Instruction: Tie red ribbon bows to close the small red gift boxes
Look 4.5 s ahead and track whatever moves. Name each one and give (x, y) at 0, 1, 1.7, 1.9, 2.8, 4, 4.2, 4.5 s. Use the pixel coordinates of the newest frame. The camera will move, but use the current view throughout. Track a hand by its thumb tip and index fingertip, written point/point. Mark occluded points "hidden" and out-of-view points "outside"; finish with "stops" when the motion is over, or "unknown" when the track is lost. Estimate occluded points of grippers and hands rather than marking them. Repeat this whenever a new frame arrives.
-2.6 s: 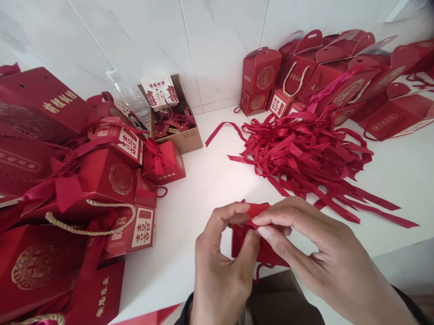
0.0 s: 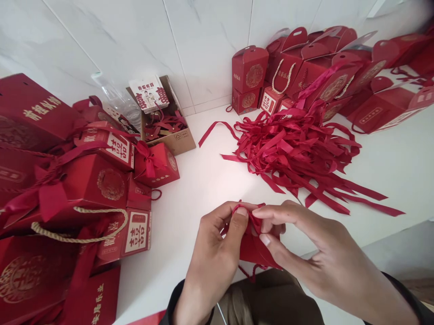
red satin ribbon: (251, 218) (259, 214) (253, 213) (254, 210) (257, 206) (259, 211) (255, 211) (253, 212)
left hand: (251, 206)/(265, 214) (247, 202)/(255, 235) (252, 204)/(264, 221) (252, 204)/(262, 223) (257, 205)/(261, 211) (266, 213)/(268, 217) (260, 211)/(261, 216) (259, 212)/(260, 215)
right hand: (267, 234)/(252, 216) (272, 217)/(266, 195) (268, 217)/(262, 217) (266, 216)/(262, 209) (267, 208)/(261, 191) (294, 219)/(271, 220) (278, 229)/(268, 219) (263, 221)/(261, 221)

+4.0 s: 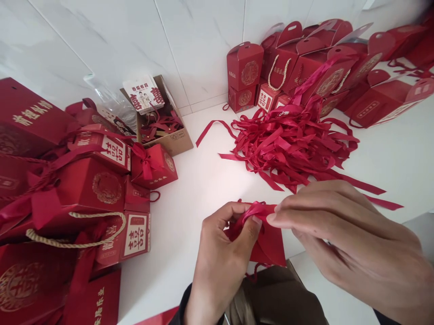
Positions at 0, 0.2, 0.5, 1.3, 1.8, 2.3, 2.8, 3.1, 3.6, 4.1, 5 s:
red satin ribbon: (256, 210) (252, 210) (250, 211) (250, 210) (246, 210) (249, 214) (244, 212) (247, 213) (252, 215) (257, 222) (258, 225)
left hand: (264, 212)/(266, 216) (257, 210)/(258, 216) (257, 211)/(258, 214) (255, 212)/(256, 218) (247, 207)/(247, 214) (247, 210)/(248, 218) (246, 208)/(248, 216) (248, 209)/(250, 215) (242, 207)/(252, 210) (239, 208)/(249, 215) (236, 206)/(238, 212)
right hand: (292, 218)/(267, 220) (276, 228)/(265, 218) (261, 220)/(259, 220) (260, 214)/(260, 219) (264, 227)/(261, 227) (253, 223)/(258, 232) (271, 229)/(269, 236) (257, 218)/(256, 222) (267, 213)/(268, 206) (281, 211)/(278, 210) (296, 227)/(298, 225)

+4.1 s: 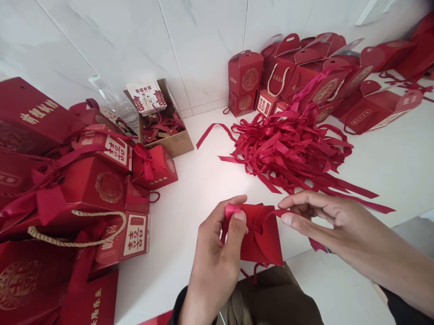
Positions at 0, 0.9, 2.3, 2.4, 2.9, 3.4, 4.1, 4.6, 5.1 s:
red satin ribbon: (256, 221) (258, 224) (255, 212) (254, 213) (253, 220) (253, 222) (255, 224) (256, 230) (259, 224)
left hand: (240, 207)/(249, 215) (237, 205)/(238, 212) (249, 203)/(267, 224) (247, 201)/(264, 211) (256, 217)/(262, 211) (252, 229)/(252, 202) (243, 223)/(251, 216) (238, 229)/(249, 229) (237, 231)/(245, 228)
right hand: (280, 211)/(277, 210) (294, 227)/(296, 225) (266, 211)/(263, 210) (269, 219)/(262, 218) (268, 231)/(265, 223) (261, 219)/(250, 198) (263, 218)/(252, 209) (264, 218)/(263, 225) (268, 213)/(267, 217)

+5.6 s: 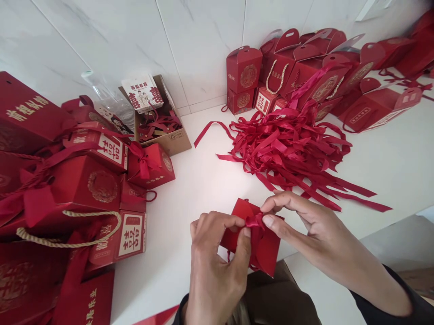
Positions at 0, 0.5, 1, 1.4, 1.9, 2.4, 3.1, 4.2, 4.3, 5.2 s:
small red gift box: (254, 236) (252, 234) (249, 234) (251, 232) stops
left hand: (240, 228)/(245, 231) (222, 234)/(227, 243) (232, 231)/(234, 239) (226, 225)/(224, 231) (224, 229)/(218, 215) (226, 227)/(225, 239) (207, 228)/(213, 235) (212, 245)/(211, 263) (211, 247)/(209, 265) (229, 244)/(238, 243)
right hand: (264, 214)/(261, 213) (277, 210)/(273, 211) (272, 213)/(270, 216) (271, 212)/(269, 216) (271, 209)/(271, 209) (270, 206)/(271, 211) (279, 212)/(273, 203) (282, 194)/(281, 205) (284, 192)/(283, 203) (259, 201)/(253, 192)

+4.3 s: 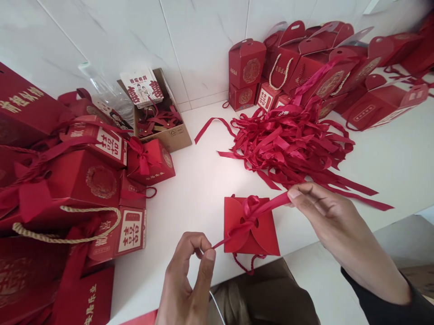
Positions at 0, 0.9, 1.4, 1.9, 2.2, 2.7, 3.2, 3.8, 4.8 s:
left hand: (212, 244)/(210, 262) (230, 241)/(240, 240) (232, 243)/(248, 239) (234, 249)/(251, 250) (239, 244)/(243, 232) (240, 238)/(251, 233) (237, 237)/(245, 227) (237, 238)/(247, 233) unknown
right hand: (287, 189)/(286, 200) (262, 198)/(255, 190) (256, 200)/(257, 203) (261, 199)/(260, 199) (265, 223)/(262, 222) (264, 215)/(261, 221) (267, 199)/(260, 197) (247, 194)/(242, 192) (253, 216)/(253, 218)

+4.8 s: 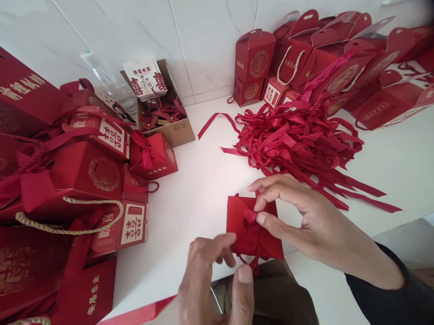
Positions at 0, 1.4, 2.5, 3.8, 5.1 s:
right hand: (258, 213)/(258, 215) (270, 207)/(269, 206) (266, 208)/(262, 215) (287, 210)/(264, 222) (262, 202)/(265, 211)

